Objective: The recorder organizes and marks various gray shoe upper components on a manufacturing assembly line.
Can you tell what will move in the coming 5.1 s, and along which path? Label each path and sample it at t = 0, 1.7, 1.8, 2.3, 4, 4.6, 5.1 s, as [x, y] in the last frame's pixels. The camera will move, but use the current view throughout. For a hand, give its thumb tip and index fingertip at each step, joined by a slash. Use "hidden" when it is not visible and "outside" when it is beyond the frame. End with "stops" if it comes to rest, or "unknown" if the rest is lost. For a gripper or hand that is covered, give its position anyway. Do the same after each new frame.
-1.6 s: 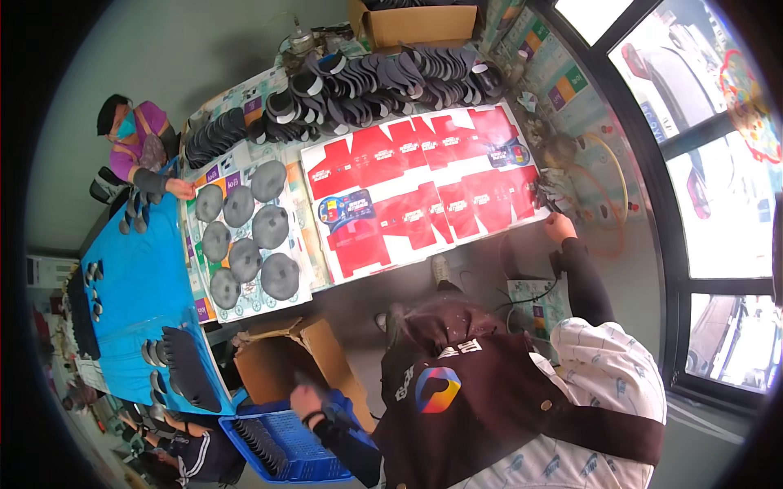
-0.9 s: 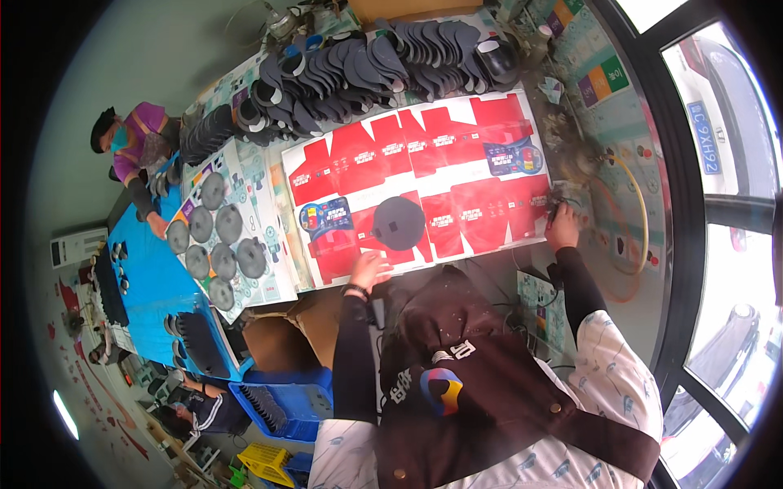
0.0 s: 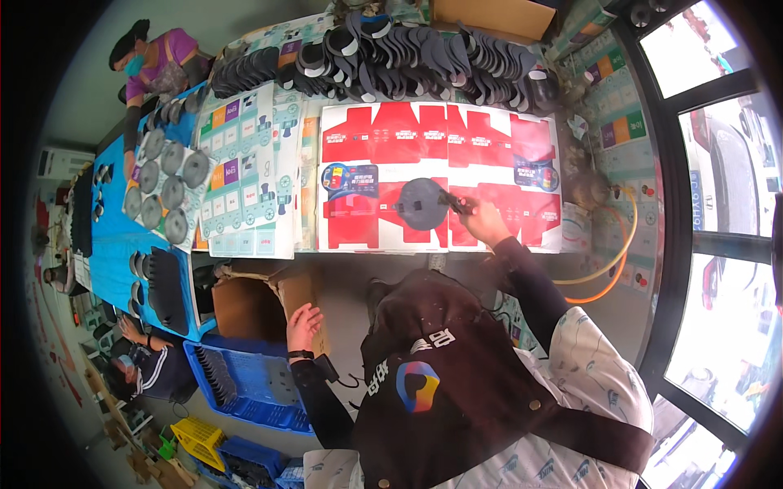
spray gun with hose: [456, 203] [492, 195] [519, 203] [545, 214] hidden hidden hidden
round gray fabric piece: [422, 204] [422, 204] [422, 204] [420, 208] [156, 296] [146, 346] [175, 328]
left hand: [305, 309]/[309, 304] [373, 213]/[370, 210] [393, 200]/[391, 195] [396, 196]/[387, 197] [160, 309]/[160, 308] [154, 352]/[154, 349] [187, 335]/[186, 336]
right hand: [458, 212]/[455, 207] [495, 214]/[493, 202] [520, 221]/[524, 208] [551, 228]/[559, 211] [486, 175]/[481, 165] [367, 209]/[357, 201] [329, 218]/[320, 209]

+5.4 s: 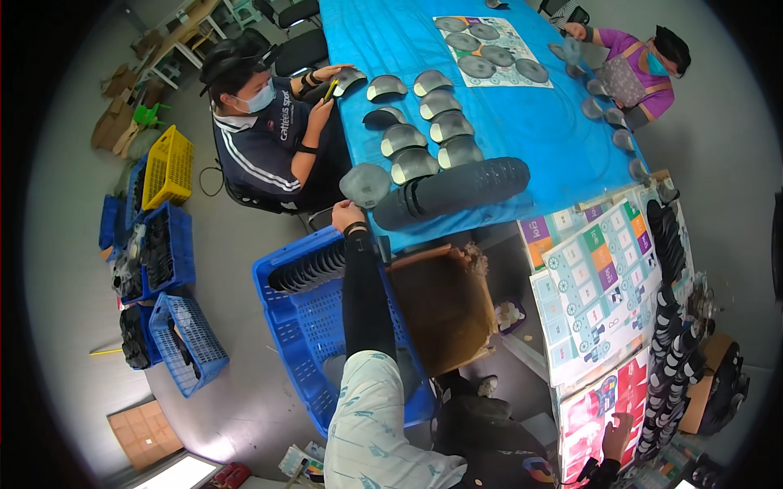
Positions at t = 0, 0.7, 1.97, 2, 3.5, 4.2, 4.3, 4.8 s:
round gray fabric piece: [365, 185] [365, 182] [370, 217] stops
left hand: [349, 203]/[346, 201] [351, 200]/[353, 192] [335, 323]/[371, 283] [359, 358]/[413, 335] [357, 441]/[367, 431] [395, 347]/[385, 350] [399, 359]/[376, 344] [395, 382]/[380, 364]
right hand: [612, 426]/[616, 419] [612, 421]/[615, 414] [607, 418]/[597, 407] [631, 416]/[618, 405] outside [562, 454]/[563, 449] [568, 464]/[567, 462] [563, 478]/[561, 475]

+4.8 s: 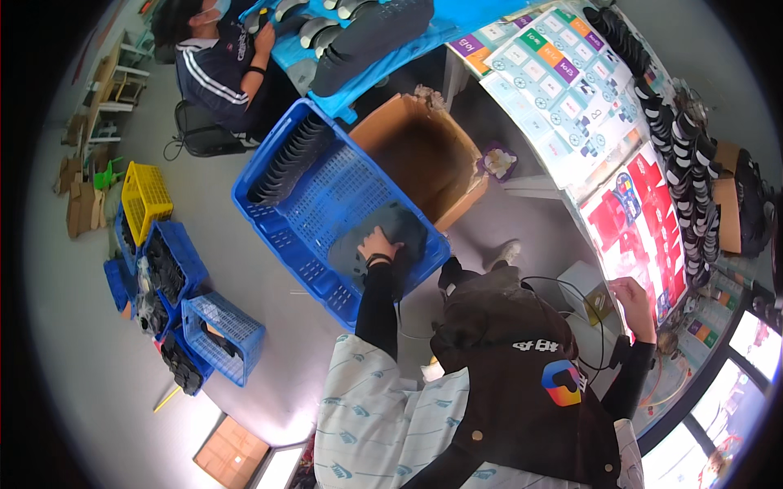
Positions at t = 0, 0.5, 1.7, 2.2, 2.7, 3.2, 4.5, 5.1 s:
stack of gray fabric pieces: [394, 238] [396, 245] [581, 236] [614, 250] [650, 274] [638, 295] [679, 299] [659, 295]
round gray fabric piece: hidden hidden [601, 214] [595, 207] [618, 215] stops
round gray fabric piece: hidden hidden hidden hidden hidden [633, 267] [634, 248] [634, 248]
left hand: [403, 246]/[381, 234] [377, 255]/[367, 240] [503, 226]/[501, 209] [541, 239]/[536, 221] [597, 252]/[594, 243] [584, 274]/[586, 259] [632, 259]/[628, 253] [643, 272]/[637, 261]
right hand: [618, 290]/[615, 288] [593, 272]/[592, 270] [613, 227]/[609, 227] [606, 217]/[604, 221] [620, 249]/[620, 247] [642, 278]/[640, 272] [646, 272]/[644, 263] [654, 274]/[651, 276]

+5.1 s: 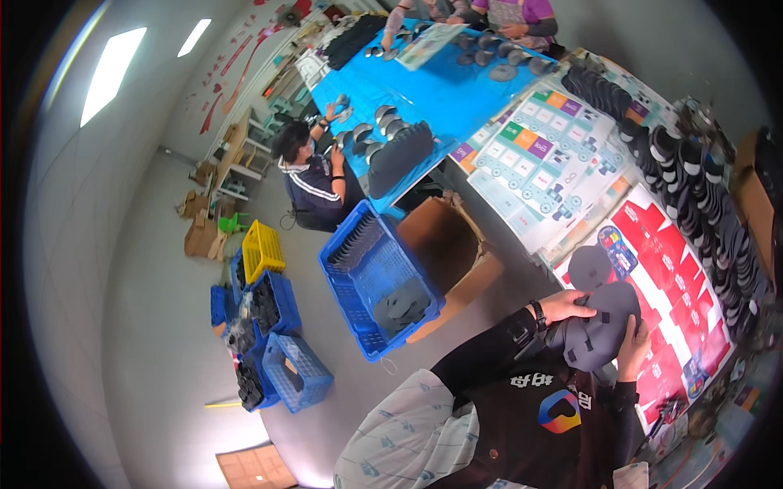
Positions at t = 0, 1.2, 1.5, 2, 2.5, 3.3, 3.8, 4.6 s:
stack of gray fabric pieces: [599, 328] [598, 353] [576, 341] [555, 305] [560, 311] [587, 342] [524, 309] [575, 328]
round gray fabric piece: hidden [622, 339] [627, 330] [644, 342] [634, 334] stops
round gray fabric piece: hidden hidden hidden hidden hidden [648, 341] [655, 384] [659, 372]
left hand: [595, 310]/[601, 303] [606, 326]/[605, 328] [580, 314]/[581, 314] [547, 284]/[554, 280] [556, 291]/[560, 289] [596, 321]/[599, 314] [522, 288]/[528, 280] [582, 303]/[586, 296]
right hand: [631, 318]/[634, 323] [651, 339]/[649, 335] [658, 344]/[650, 344] [663, 349]/[657, 346] [655, 337]/[650, 337] [655, 349]/[666, 335] [658, 395]/[665, 388] [670, 390]/[677, 392]

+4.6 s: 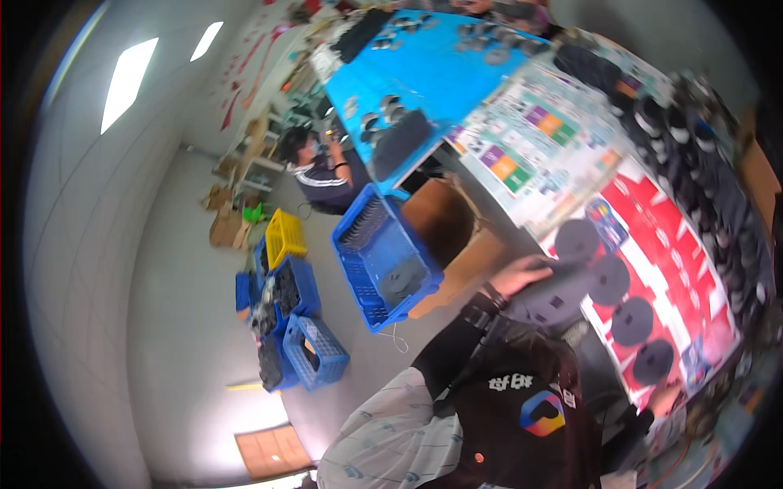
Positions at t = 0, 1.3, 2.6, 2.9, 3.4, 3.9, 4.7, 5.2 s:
stack of gray fabric pieces: [548, 297] [438, 217] [442, 216] [429, 213] [430, 211] [475, 212] [478, 208] [537, 212]
left hand: [554, 271]/[560, 265] [424, 218]/[432, 200] unknown
right hand: [670, 374]/[678, 377] [453, 195]/[455, 189] [453, 200]/[459, 198] [451, 194]/[459, 196] [454, 193]/[464, 193] [522, 194]/[532, 196] [630, 213]/[629, 214] [564, 208]/[569, 210]

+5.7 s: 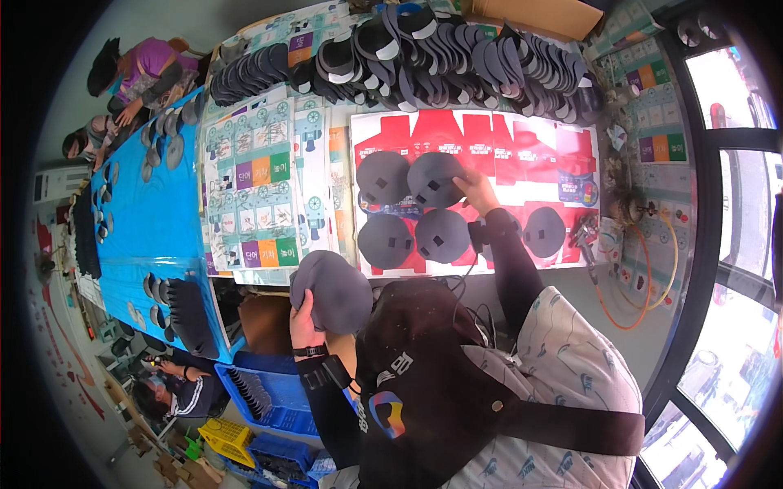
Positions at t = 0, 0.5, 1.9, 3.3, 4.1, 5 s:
stack of gray fabric pieces: [332, 292] [334, 295] [464, 258] [484, 255] [442, 282] [503, 251]
round gray fabric piece: hidden hidden [467, 238] [509, 177] stops
round gray fabric piece: hidden hidden hidden [498, 235] [545, 178] [567, 181]
left hand: [308, 290]/[311, 278] [309, 294]/[310, 281] [449, 276]/[447, 258] [458, 271]/[452, 253] [429, 289]/[425, 272] [481, 251]/[479, 239]
right hand: [455, 178]/[453, 173] [458, 174]/[459, 172] [494, 231]/[495, 221] [504, 216]/[493, 214] [555, 173]/[549, 172] [528, 244]/[522, 234]

